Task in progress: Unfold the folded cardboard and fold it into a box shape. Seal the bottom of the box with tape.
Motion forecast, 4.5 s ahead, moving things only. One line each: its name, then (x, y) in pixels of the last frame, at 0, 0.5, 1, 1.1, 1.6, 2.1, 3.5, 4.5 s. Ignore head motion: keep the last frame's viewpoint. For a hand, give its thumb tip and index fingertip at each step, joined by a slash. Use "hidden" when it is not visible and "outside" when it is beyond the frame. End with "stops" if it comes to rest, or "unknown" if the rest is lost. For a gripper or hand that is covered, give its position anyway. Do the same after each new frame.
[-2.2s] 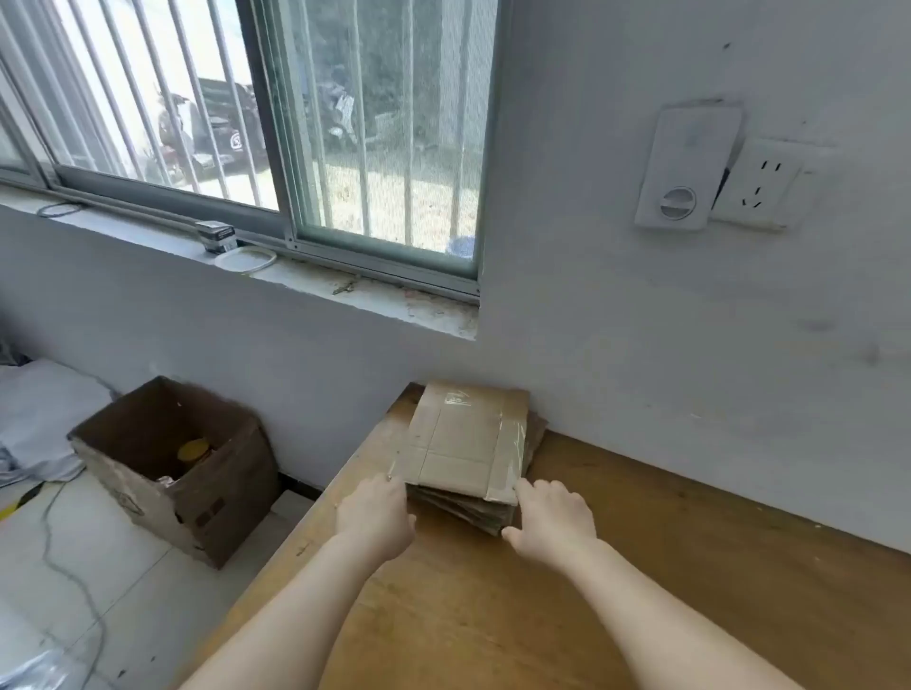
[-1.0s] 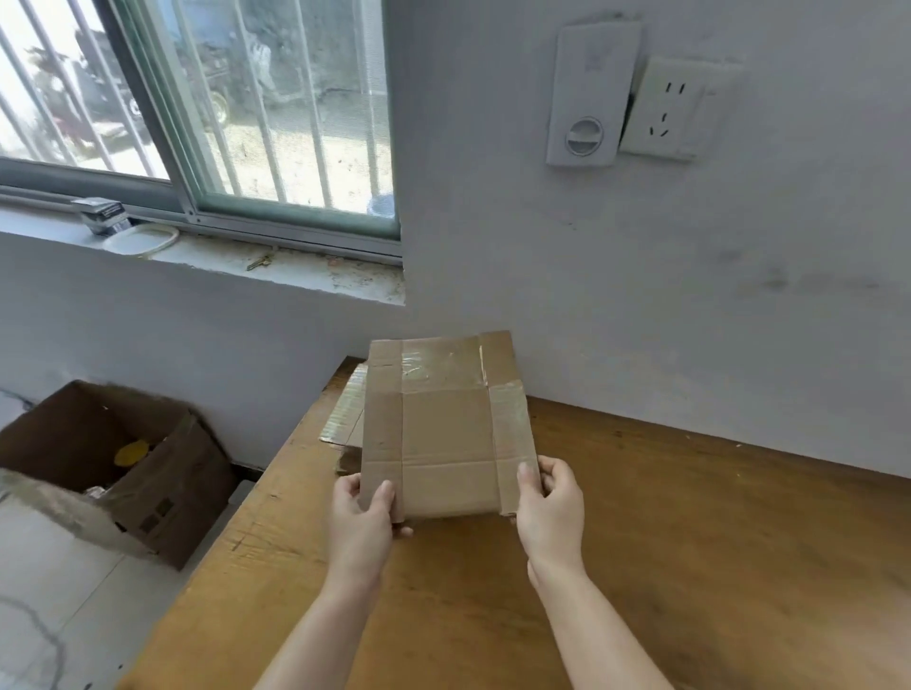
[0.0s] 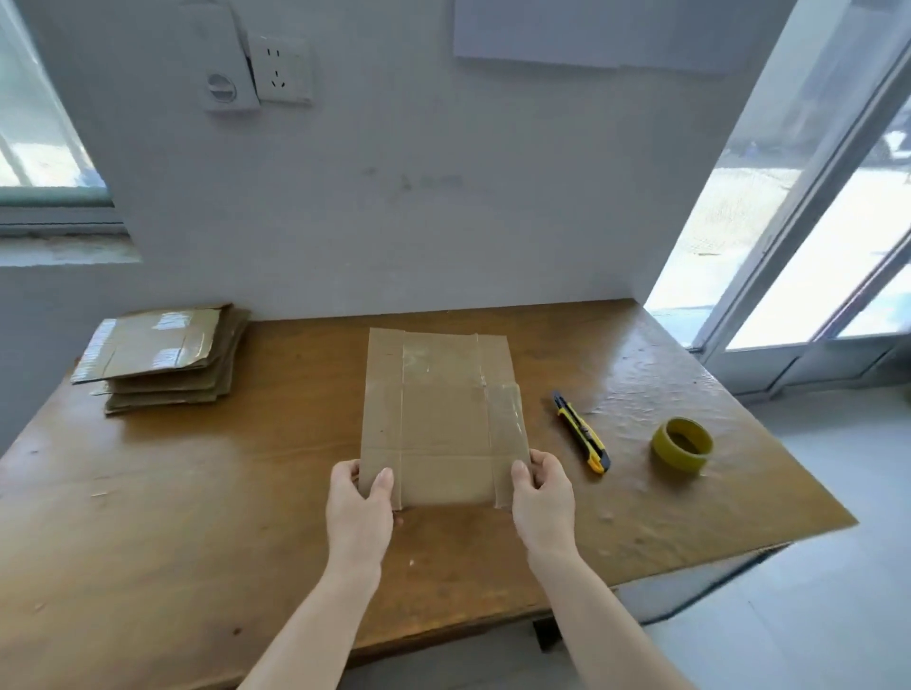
small brown cardboard box: (441, 420) (623, 380) (664, 328) (670, 330) (678, 347) (660, 343) stops
yellow tape roll: (682, 445) (682, 445) (682, 445) (682, 445) (682, 445) (682, 445) (682, 445) (671, 361)
left hand: (379, 468)/(371, 459) (569, 415)/(560, 409) (632, 352)/(628, 354) (637, 351)/(633, 354) (658, 349)/(657, 367) (604, 340)/(601, 350) (610, 340)/(599, 336) (604, 342)/(598, 336)
right hand: (519, 459)/(519, 451) (629, 447)/(635, 443) (644, 324)/(650, 326) (642, 319)/(652, 319) (658, 345)/(654, 323) (672, 348)/(654, 314) (642, 338)/(637, 328) (701, 359)/(694, 360)

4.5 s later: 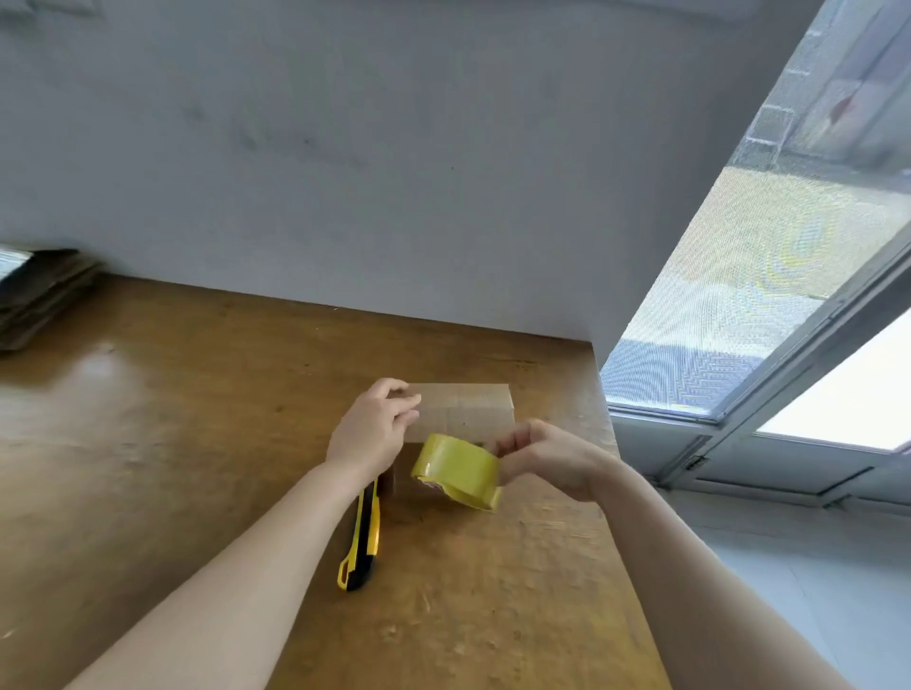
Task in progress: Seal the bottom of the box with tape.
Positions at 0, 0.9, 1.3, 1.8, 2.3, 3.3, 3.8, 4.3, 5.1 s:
small brown cardboard box: (455, 427) (450, 435) (450, 435) (450, 435) (450, 435) (450, 435) (450, 435) (459, 424) (474, 412)
yellow tape roll: (458, 471) (441, 397) (440, 397) (438, 397) (451, 394) (487, 391) (478, 396) (479, 394) (482, 386)
left hand: (412, 407)/(420, 395) (402, 363)/(407, 397) (407, 374)/(403, 393) (393, 371)/(397, 375) (415, 379)/(413, 386) (389, 385)/(395, 397) (399, 400)/(402, 416) (394, 420)/(384, 415) (418, 376)/(424, 373)
right hand: (495, 484)/(483, 483) (440, 365)/(449, 385) (435, 362)/(443, 386) (428, 364)/(439, 387) (438, 361)/(453, 378) (445, 352)/(480, 365) (436, 358)/(452, 360) (441, 362)/(473, 376) (457, 345)/(486, 375)

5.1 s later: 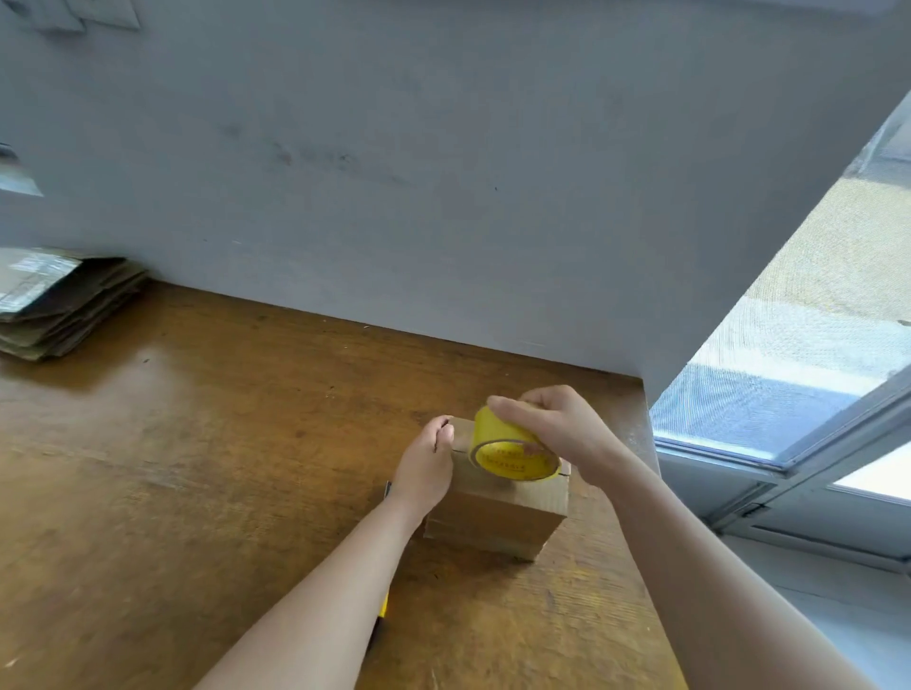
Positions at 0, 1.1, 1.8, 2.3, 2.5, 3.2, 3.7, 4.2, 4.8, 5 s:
small brown cardboard box: (498, 499) (539, 490) (543, 483) (520, 496) (509, 509) (493, 488) (472, 472) (445, 443) (432, 431) (432, 431)
yellow tape roll: (512, 444) (628, 470) (625, 482) (599, 503) (583, 528) (532, 534) (527, 543) (478, 528) (455, 519) (456, 519)
yellow and black utility knife: (383, 598) (383, 598) (383, 598) (383, 598) (383, 598) (383, 598) (383, 598) (383, 598) (383, 598) (375, 576)
left hand: (443, 421)/(450, 413) (458, 430)/(455, 414) (460, 428)/(457, 413) (446, 428)/(445, 427) (447, 436)/(433, 423) (498, 471)/(490, 417) (497, 471)/(485, 429) (458, 469)/(464, 416) (434, 450)/(418, 406) (404, 530)/(355, 507)
right hand: (486, 398)/(517, 433) (582, 424)/(633, 449) (579, 437)/(630, 460) (554, 454)/(595, 488) (542, 472)/(566, 500) (531, 506)/(540, 539) (501, 496)/(517, 521) (466, 510)/(463, 515) (445, 491)/(450, 495) (447, 491)/(449, 494)

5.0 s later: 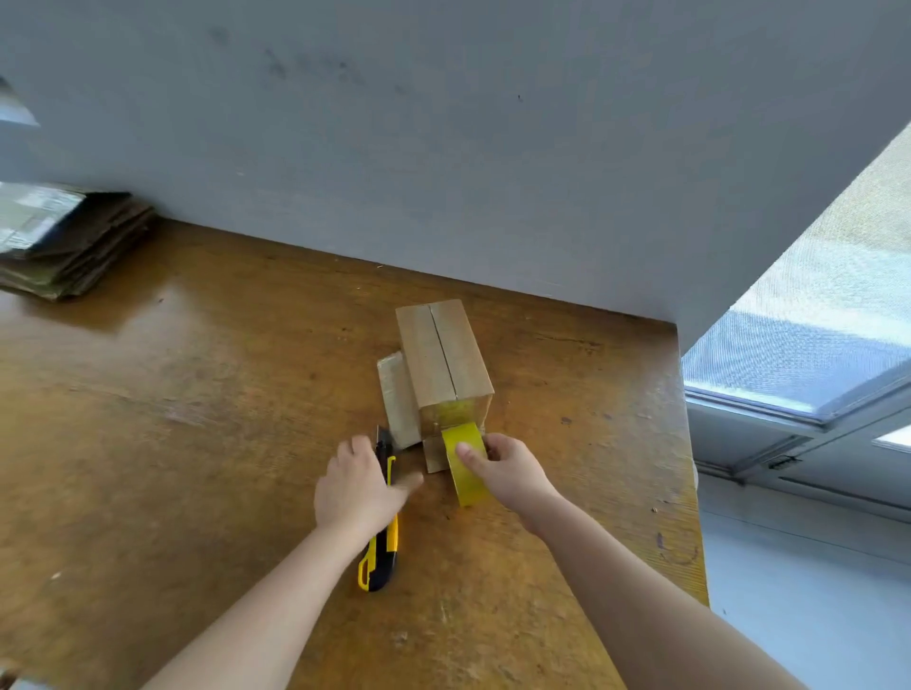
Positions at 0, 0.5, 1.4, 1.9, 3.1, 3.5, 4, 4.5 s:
yellow tape roll: (467, 464) (469, 459) (462, 456) (448, 461) (424, 471) (415, 469) (416, 481) (409, 484)
yellow and black utility knife: (382, 518) (422, 434) (494, 418) (498, 434) (531, 450) (522, 509) (512, 517) (512, 517)
left hand: (415, 473)/(366, 448) (442, 434)/(401, 390) (454, 433)/(455, 419) (443, 432)/(432, 430) (429, 436)/(423, 429) (418, 434)/(418, 430) (417, 432)/(419, 435) (415, 445)/(407, 449)
right hand: (459, 437)/(461, 439) (459, 435)/(472, 413) (479, 436)/(483, 428) (470, 424)/(509, 434) (471, 439)/(519, 451) (469, 503)/(513, 476) (432, 422)/(434, 374) (431, 426)/(437, 381)

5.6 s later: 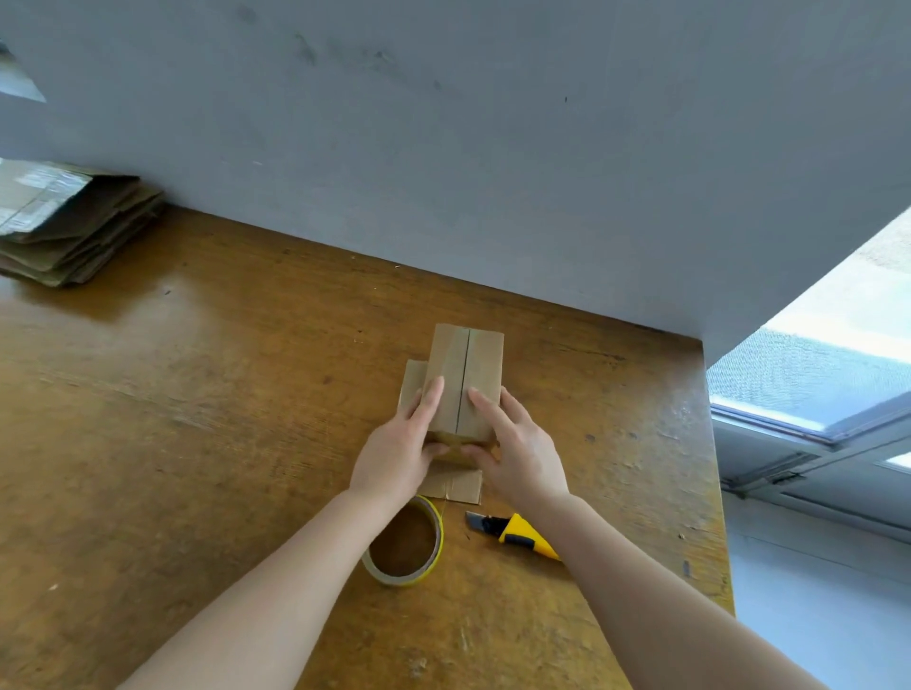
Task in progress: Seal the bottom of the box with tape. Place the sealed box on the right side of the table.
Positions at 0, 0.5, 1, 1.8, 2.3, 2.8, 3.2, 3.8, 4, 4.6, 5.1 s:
small brown cardboard box: (463, 400) (461, 399) (454, 389) (430, 377) (468, 367) (611, 360) (684, 351) (695, 341) stops
left hand: (442, 438)/(436, 371) (447, 437)/(440, 370) (479, 423)/(421, 357) (364, 396)/(391, 408) (463, 387)/(417, 355) (573, 370)/(558, 337) (661, 359)/(645, 330) (696, 347)/(663, 318) (654, 348)/(635, 313) (268, 349)/(252, 295) outside
right hand: (466, 445)/(475, 387) (461, 443)/(477, 391) (482, 451)/(485, 390) (486, 413)/(498, 404) (501, 391)/(516, 371) (666, 376)/(665, 365) (746, 383)/(745, 358) (754, 354)/(769, 340) (745, 337)/(770, 315) (428, 341)/(427, 276) outside

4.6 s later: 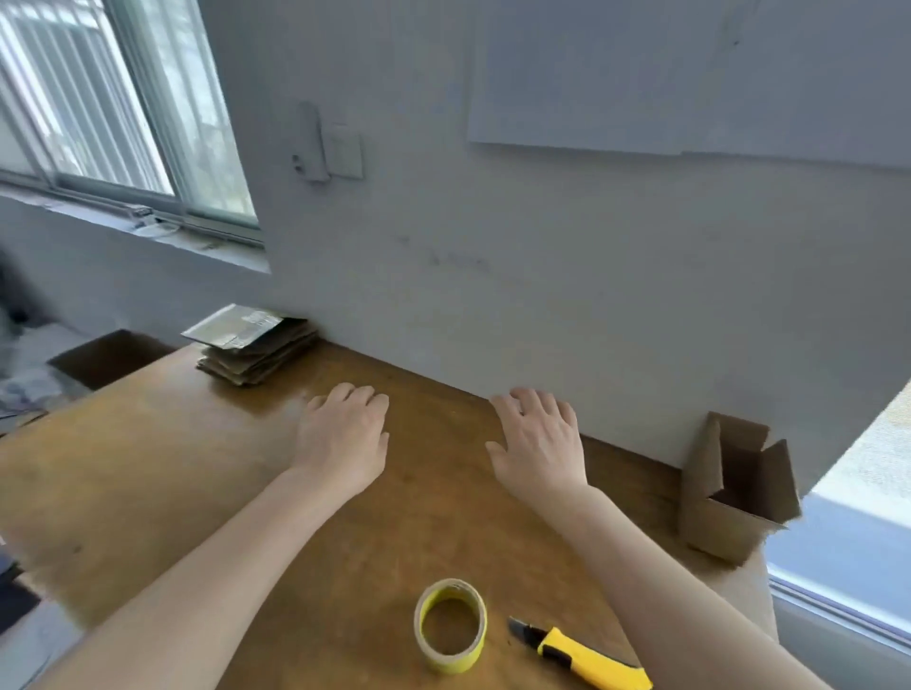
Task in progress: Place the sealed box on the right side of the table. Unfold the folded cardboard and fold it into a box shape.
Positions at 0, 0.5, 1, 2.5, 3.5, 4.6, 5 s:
small brown cardboard box: (232, 327) (232, 327) (232, 327) (236, 331) (309, 389) (536, 483) (576, 518)
left hand: (388, 427)/(385, 394) (67, 434)/(80, 413) (33, 400)/(46, 384) (202, 333)/(199, 340) (259, 389)/(254, 392) (494, 475)/(487, 467) (547, 528)/(529, 517)
right hand: (488, 436)/(492, 394) (211, 430)/(221, 387) (146, 398)/(163, 367) (236, 350)/(269, 332) (311, 441)/(362, 412) (520, 480)/(569, 489) (574, 511)/(614, 491)

